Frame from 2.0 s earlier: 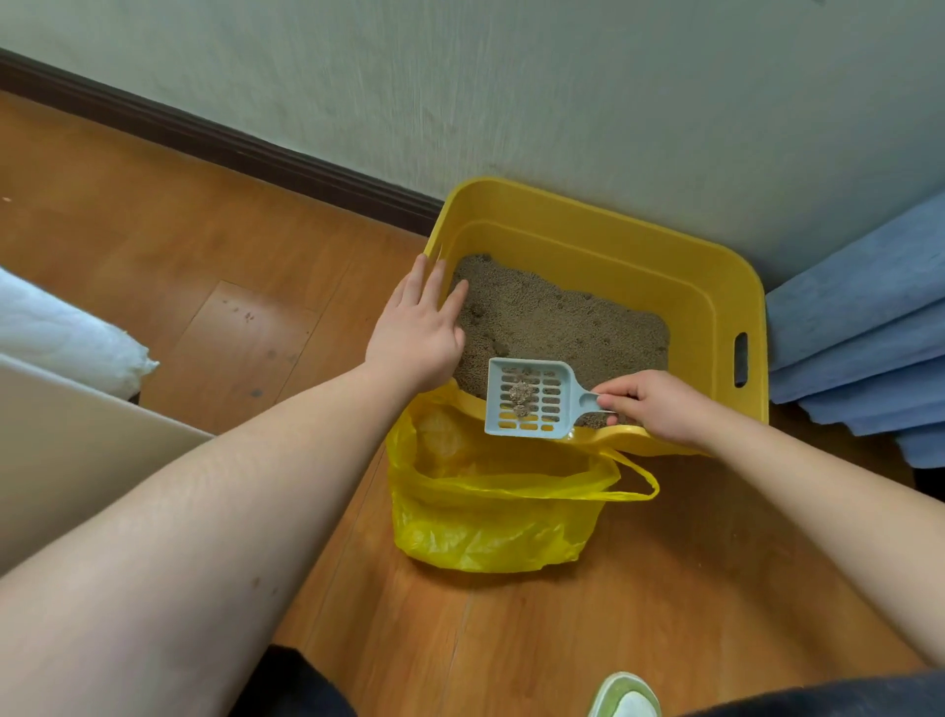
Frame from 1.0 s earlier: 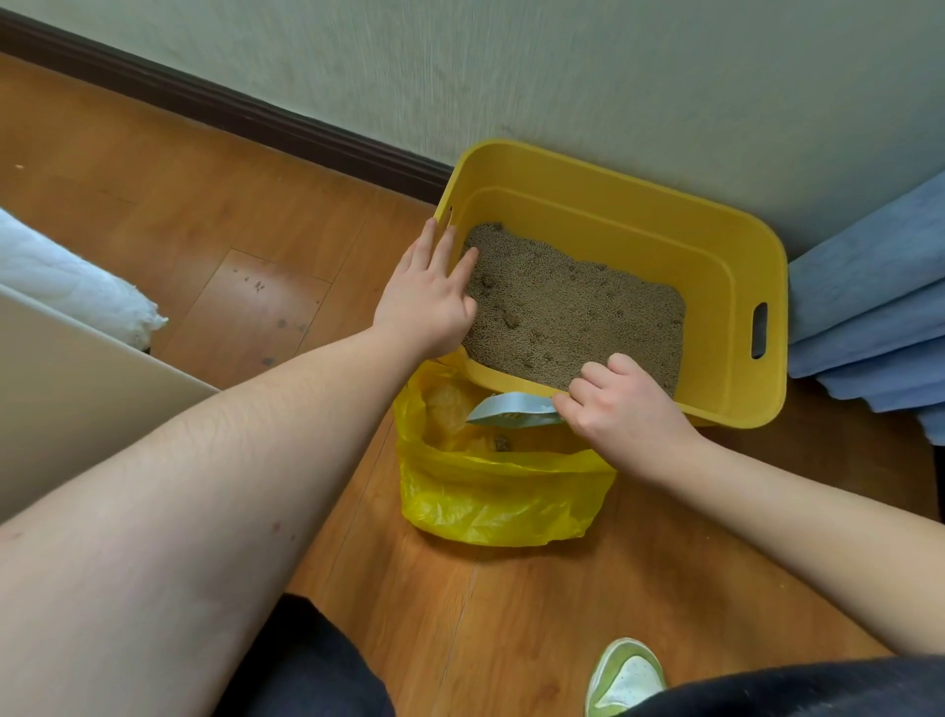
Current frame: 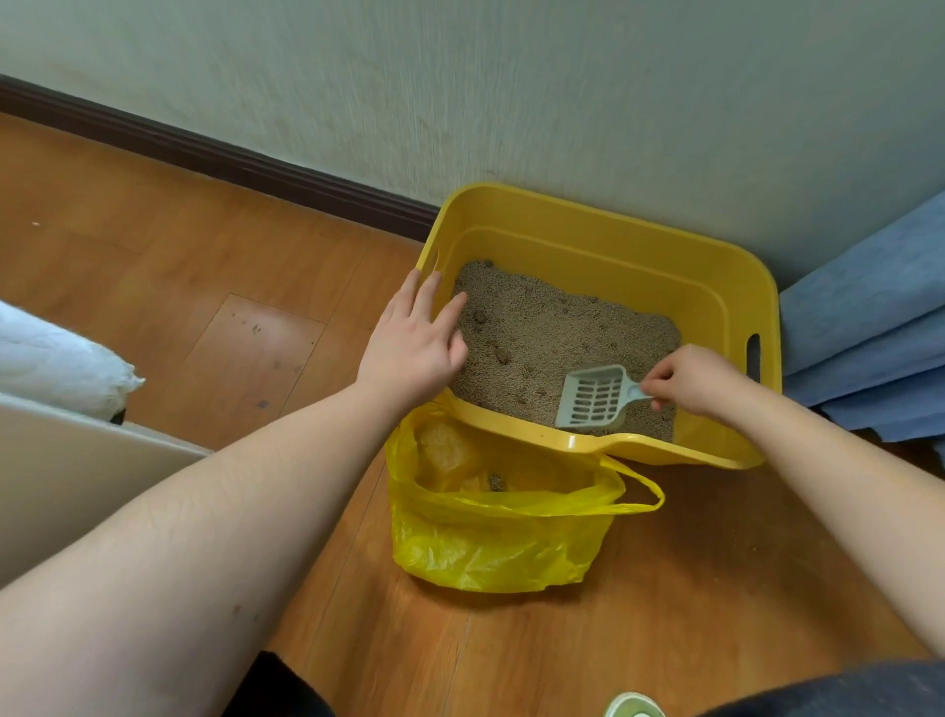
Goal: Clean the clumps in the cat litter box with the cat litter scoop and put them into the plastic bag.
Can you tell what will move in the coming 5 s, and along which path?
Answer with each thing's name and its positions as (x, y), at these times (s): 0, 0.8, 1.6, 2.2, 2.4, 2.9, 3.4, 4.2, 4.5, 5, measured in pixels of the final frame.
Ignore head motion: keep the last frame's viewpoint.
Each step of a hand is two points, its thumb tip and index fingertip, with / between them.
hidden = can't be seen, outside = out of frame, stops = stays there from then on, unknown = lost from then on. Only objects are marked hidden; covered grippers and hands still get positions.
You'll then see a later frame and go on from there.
light blue slotted litter scoop: (602, 396) (529, 360) (501, 324) (518, 340) (535, 349) (552, 366) (568, 381) (525, 472) (516, 492) (519, 483)
left hand: (459, 331)/(454, 297) (461, 332)/(453, 298) (460, 331)/(448, 281) stops
right hand: (643, 384)/(640, 394) (554, 359)/(550, 370) (530, 328)/(523, 328) (565, 347)/(554, 345) (586, 357)/(573, 355) (606, 376)/(591, 381) (630, 398)/(615, 395) (582, 483)/(570, 495) (565, 501)/(562, 528) (570, 485)/(544, 487)

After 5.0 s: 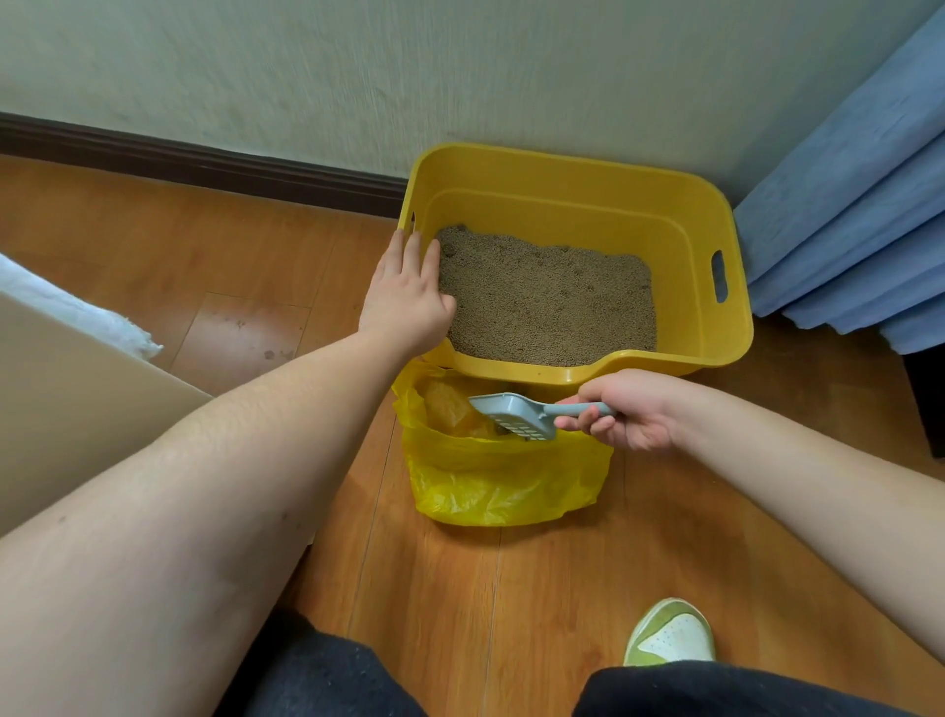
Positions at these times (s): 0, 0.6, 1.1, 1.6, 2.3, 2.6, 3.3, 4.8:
light blue slotted litter scoop: (527, 414) (543, 403) (566, 276) (488, 247) (476, 277) (481, 272) (546, 329) (532, 317)
right hand: (574, 407)/(551, 412) (617, 422)/(587, 414) (617, 271)/(605, 276) (526, 233)/(519, 242) (519, 272)/(509, 273) (535, 271)/(522, 270) (587, 300)/(575, 303) (589, 311)/(575, 309)

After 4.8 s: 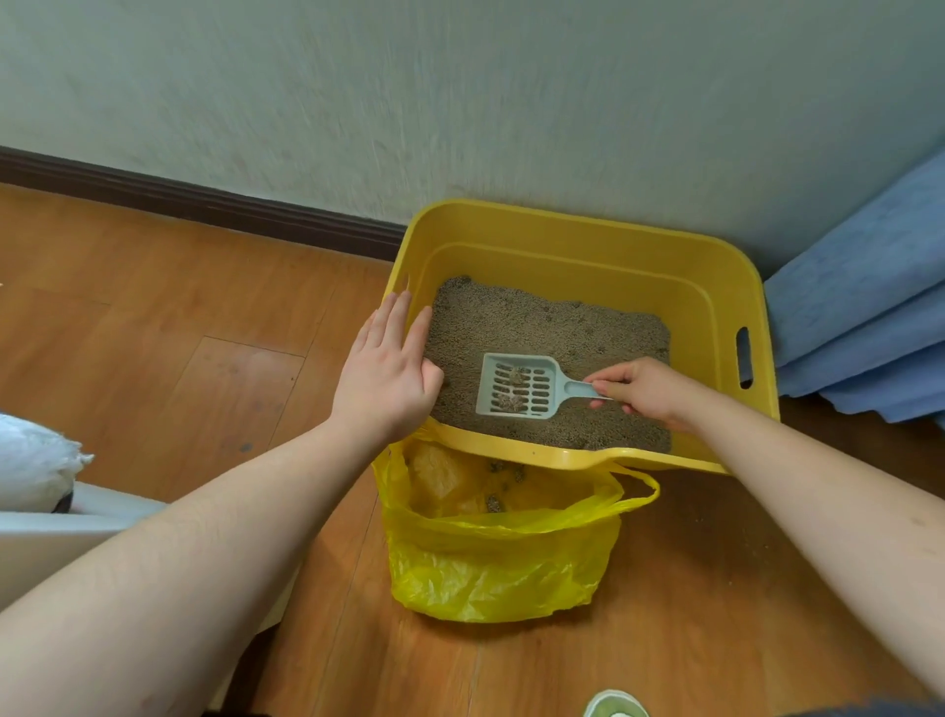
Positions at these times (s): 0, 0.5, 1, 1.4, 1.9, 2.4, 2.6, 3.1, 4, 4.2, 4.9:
light blue slotted litter scoop: (530, 387) (547, 383) (502, 532) (506, 518) (511, 504) (516, 510) (523, 520) (601, 412) (588, 351) (564, 338) (511, 321)
left hand: (429, 355)/(422, 305) (428, 360)/(420, 307) (427, 355)/(419, 304) (429, 356)/(422, 304) (429, 355)/(421, 304) (430, 356)/(423, 304) (432, 359)/(423, 306) (434, 367)/(436, 331) (437, 370)/(444, 328) stops
right hand: (593, 385)/(579, 381) (623, 387)/(604, 380) (582, 536)/(562, 536) (569, 521)/(555, 526) (582, 514)/(555, 520) (582, 518)/(565, 528) (594, 522)/(571, 528) (693, 450)/(663, 438) (634, 346)/(627, 352) (605, 341)/(599, 342) (542, 323)/(536, 321)

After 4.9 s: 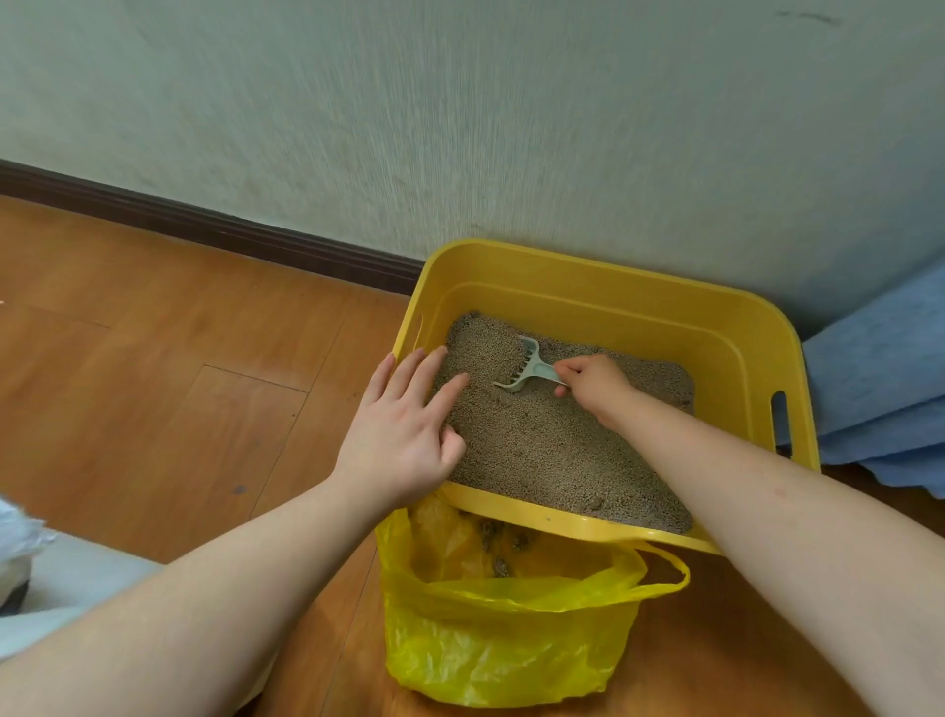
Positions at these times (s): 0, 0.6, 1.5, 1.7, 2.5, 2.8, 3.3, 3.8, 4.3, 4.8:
light blue slotted litter scoop: (527, 365) (516, 355) (534, 425) (518, 435) (488, 430) (511, 419) (551, 430) (551, 510) (545, 533) (578, 474)
left hand: (452, 425)/(460, 375) (451, 424)/(459, 370) (444, 418)/(439, 351) (438, 414)/(434, 352) (436, 406)/(433, 350) (436, 407)/(433, 350) (436, 411)/(432, 355) (444, 421)/(442, 370) stops
right hand: (561, 369)/(554, 366) (571, 380)/(560, 373) (593, 411)/(578, 409) (570, 416)/(561, 416) (548, 430)/(534, 426) (577, 428)/(562, 422) (629, 443)/(607, 436) (642, 511)/(617, 506) (653, 543)/(612, 528) (681, 490)/(649, 474)

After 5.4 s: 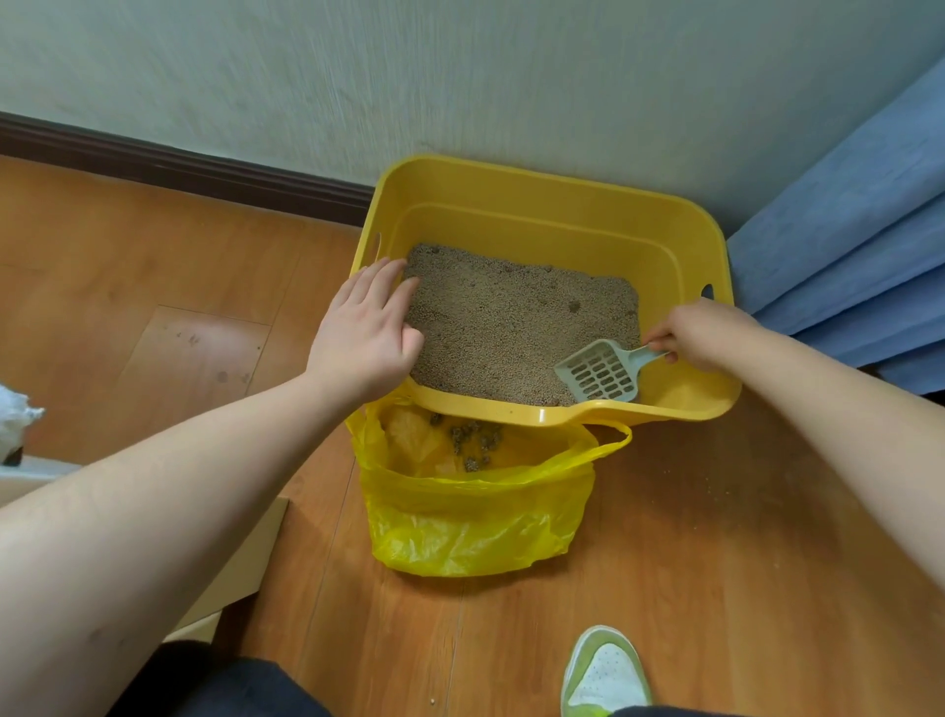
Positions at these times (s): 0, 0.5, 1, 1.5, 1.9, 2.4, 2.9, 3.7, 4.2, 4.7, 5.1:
light blue slotted litter scoop: (607, 370) (538, 376) (510, 363) (579, 328) (610, 340) (571, 313) (557, 301) (536, 307) (533, 332) (499, 383) (489, 421)
right hand: (652, 340)/(642, 341) (585, 367)/(573, 367) (571, 355)/(556, 356) (642, 341)/(628, 338) (654, 355)/(644, 352) (599, 326)/(598, 321) (571, 341)/(561, 330) (581, 340)/(564, 335) (595, 353)/(572, 351) (572, 367)/(543, 366) (565, 399)/(544, 402)

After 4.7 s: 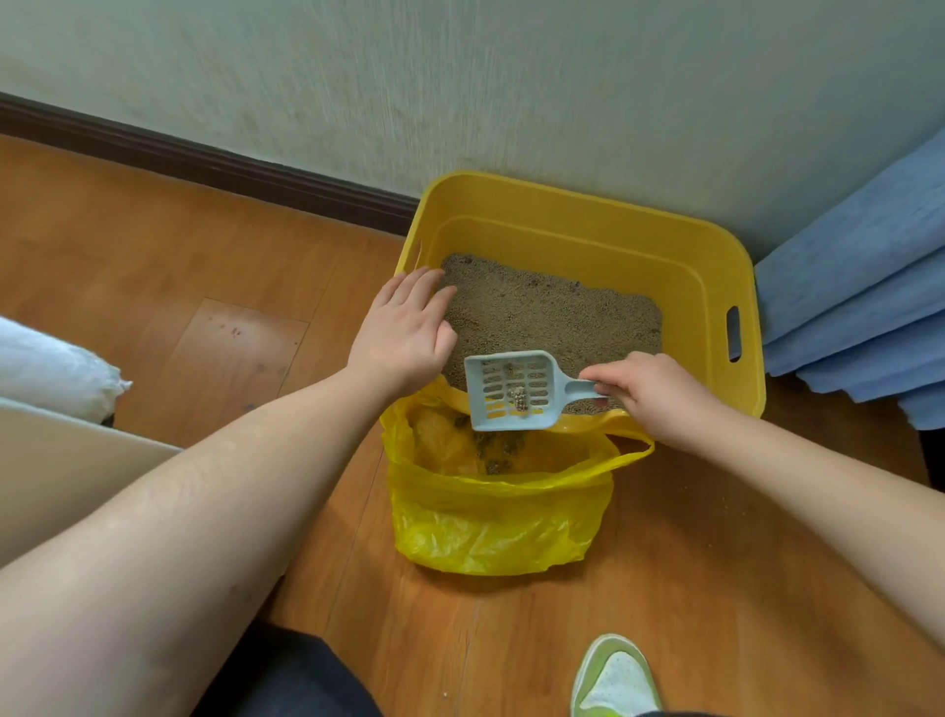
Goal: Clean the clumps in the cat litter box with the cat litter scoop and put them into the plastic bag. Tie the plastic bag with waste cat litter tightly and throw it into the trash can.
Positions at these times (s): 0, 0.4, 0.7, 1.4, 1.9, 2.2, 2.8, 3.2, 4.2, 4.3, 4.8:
light blue slotted litter scoop: (526, 390) (515, 425) (519, 403) (547, 335) (512, 330) (517, 327) stops
yellow plastic bag: (496, 491) (496, 491) (496, 491) (496, 491) (496, 491) (496, 491) (496, 497) (495, 492) (520, 536) (532, 551) hidden
left hand: (447, 318)/(446, 287) (446, 318)/(443, 293) (446, 317)/(444, 290) (446, 317)/(442, 288) (444, 321)/(441, 292) (446, 323)/(443, 292) (389, 313)/(367, 269) (397, 398)/(363, 376) (446, 531)/(428, 561) (452, 552)/(436, 586) unknown
right hand: (600, 378)/(572, 376) (593, 407)/(572, 410) (613, 380)/(588, 376) (584, 318)/(580, 331) (542, 318)/(537, 321) (557, 304)/(560, 304) (605, 464)/(633, 500) (618, 439)/(630, 452) (629, 548)/(611, 573) (670, 567)/(646, 603) unknown

